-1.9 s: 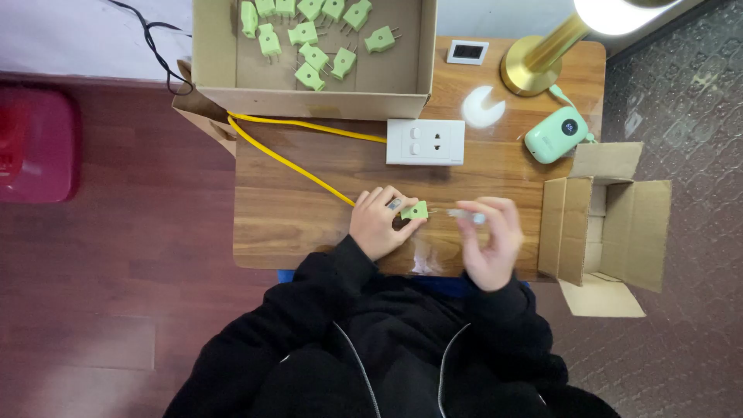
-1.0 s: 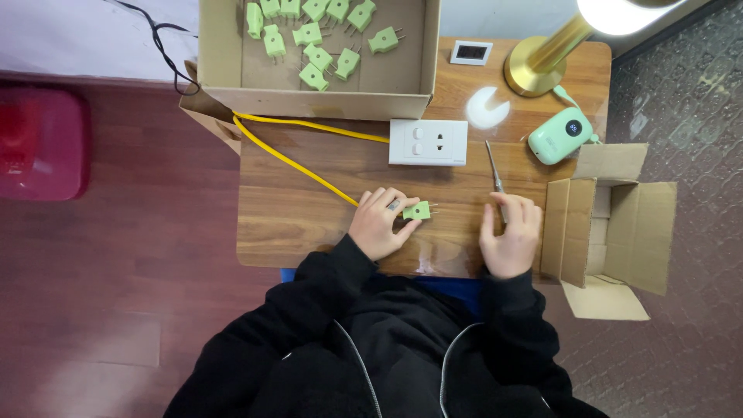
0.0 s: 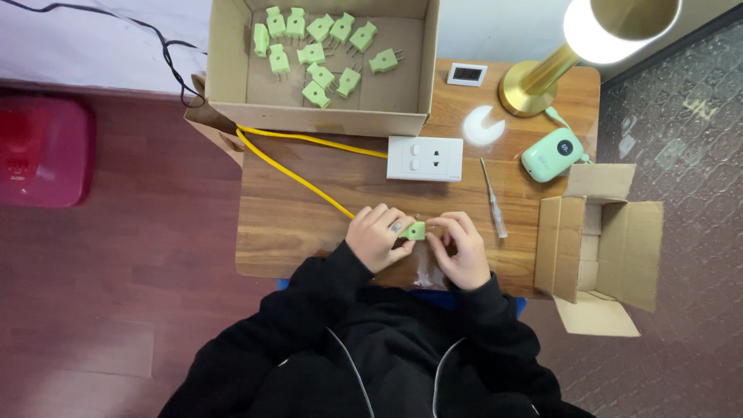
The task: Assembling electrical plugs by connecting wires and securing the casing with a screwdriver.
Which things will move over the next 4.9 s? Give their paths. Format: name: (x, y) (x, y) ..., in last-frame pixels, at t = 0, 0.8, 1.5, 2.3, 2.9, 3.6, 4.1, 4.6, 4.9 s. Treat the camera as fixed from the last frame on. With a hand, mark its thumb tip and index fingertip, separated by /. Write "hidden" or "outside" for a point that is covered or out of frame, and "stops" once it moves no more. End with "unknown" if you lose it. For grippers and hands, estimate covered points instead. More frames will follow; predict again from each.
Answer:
green plug cover: (414, 230) (413, 231) (430, 203) (440, 201) (446, 200) stops
metal plug prong: hidden (431, 228) (431, 224) (431, 226) (432, 226) (430, 220) (440, 215) stops
left hand: (413, 239)/(411, 220) (399, 230)/(394, 230) stops
right hand: (430, 233)/(429, 223) (417, 242)/(418, 221) (438, 214)/(438, 197) (448, 211)/(442, 199) (448, 209)/(445, 200) (436, 222)/(436, 223) (447, 218)/(446, 217) (427, 235)/(431, 233) (433, 232)/(434, 229)

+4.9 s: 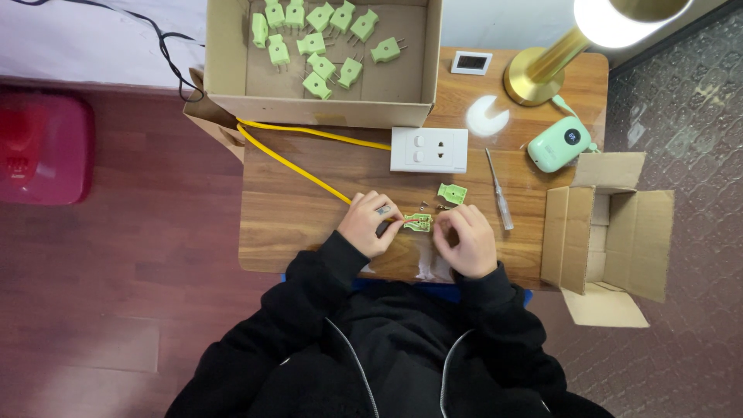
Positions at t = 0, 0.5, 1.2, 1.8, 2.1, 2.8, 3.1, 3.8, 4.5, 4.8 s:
metal plug prong: (437, 222) (443, 204) (443, 203) hidden hidden hidden hidden (441, 205) (428, 222) (425, 224)
left hand: (403, 223)/(398, 223) (403, 223)/(398, 222) (393, 228)/(396, 223) (387, 206)/(398, 201) (410, 193)/(416, 189) (406, 190)/(412, 185) (416, 234)/(414, 215) stops
right hand: (437, 225)/(438, 222) (447, 212)/(447, 214) (425, 231)/(424, 214) (425, 231)/(427, 213) (425, 231)/(427, 214) (425, 231)/(426, 213) (425, 229)/(425, 211) (447, 214)/(445, 213) (431, 225)/(431, 221) (429, 225)/(426, 225)

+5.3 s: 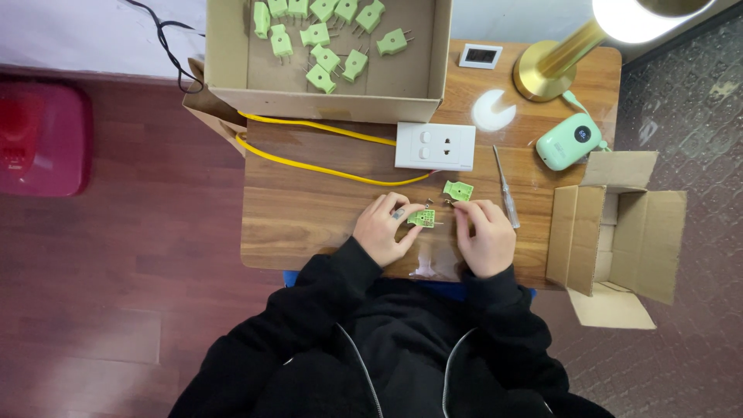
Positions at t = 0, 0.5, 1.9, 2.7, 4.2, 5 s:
green plug cover: (459, 190) (459, 190) (459, 190) (458, 193) (427, 218) (423, 217)
metal plug prong: (448, 203) (446, 204) (430, 212) (439, 215) hidden hidden
right hand: (460, 210)/(456, 209) (455, 206)/(456, 209) (431, 221)/(434, 216) (463, 201)/(462, 190) (426, 230)/(432, 211) (427, 227)/(426, 210)

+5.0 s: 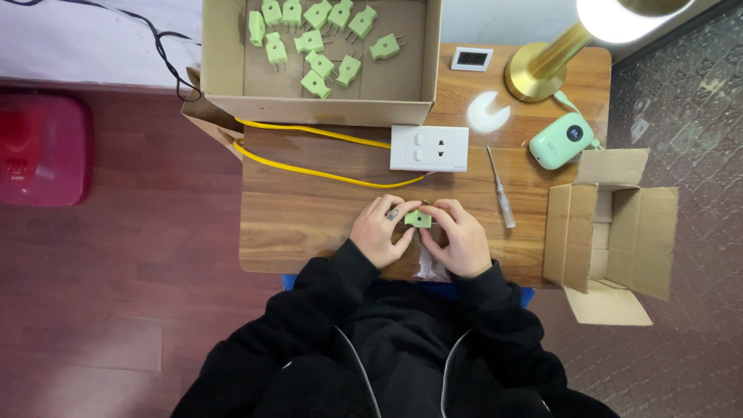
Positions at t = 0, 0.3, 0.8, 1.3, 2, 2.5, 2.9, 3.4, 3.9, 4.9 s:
left hand: (412, 230)/(418, 204) (418, 231)/(417, 206) (414, 226)/(415, 221) (408, 222)/(410, 222) (400, 210)/(397, 217) (400, 207)/(396, 207) (403, 206)/(398, 206) (404, 204)/(396, 207) (414, 216)/(410, 213) (411, 230)/(413, 216)
right hand: (423, 228)/(421, 211) (424, 229)/(420, 214) (425, 230)/(428, 219) (428, 231)/(429, 224) (426, 230)/(426, 217) (426, 227)/(423, 212) stops

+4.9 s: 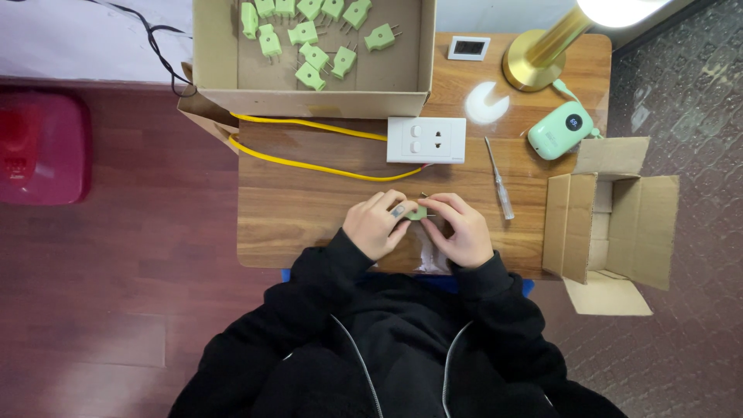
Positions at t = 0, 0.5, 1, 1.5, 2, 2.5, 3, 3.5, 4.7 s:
clear-handled screwdriver: (498, 179) (498, 179) (498, 179) (498, 179) (498, 179) (498, 179) (498, 179) (498, 179) (471, 208)
green plug base: (416, 212) (416, 206) (411, 185) stops
green plug cover: (416, 214) (417, 207) (411, 185) stops
metal plug prong: hidden (428, 198) (417, 168) (411, 167) (412, 167) stops
metal plug prong: (433, 216) (430, 205) (425, 172) stops
left hand: (408, 224)/(409, 210) (404, 215)/(414, 202) (397, 189)/(406, 184) (402, 191)/(407, 181) (403, 191)/(408, 182) stops
right hand: (423, 219)/(420, 204) (441, 206)/(437, 191) (431, 204)/(431, 196) (426, 196)/(425, 195) (426, 196)/(426, 199) (419, 190)/(419, 194) (420, 192)/(421, 189) (448, 198)/(451, 190) (487, 220)/(488, 211)

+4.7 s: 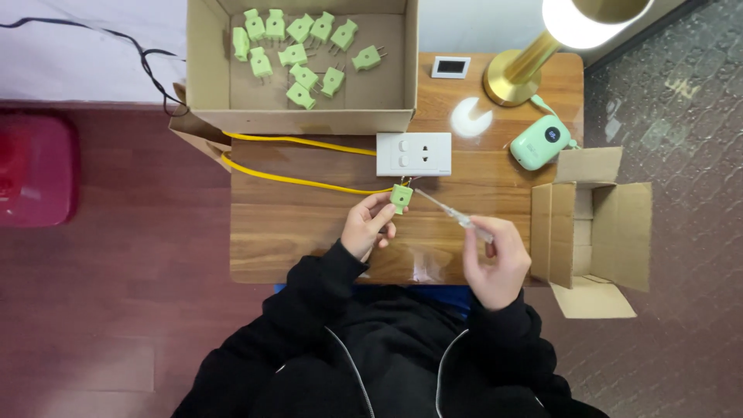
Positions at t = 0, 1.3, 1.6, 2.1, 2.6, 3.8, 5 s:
clear-handled screwdriver: (455, 215) (439, 227) stops
right hand: (472, 226)/(472, 217) (451, 236)/(446, 233) (450, 235)/(446, 231) (445, 229)/(445, 213) (446, 229)/(440, 216) (445, 231)/(441, 223) (437, 227)/(447, 226)

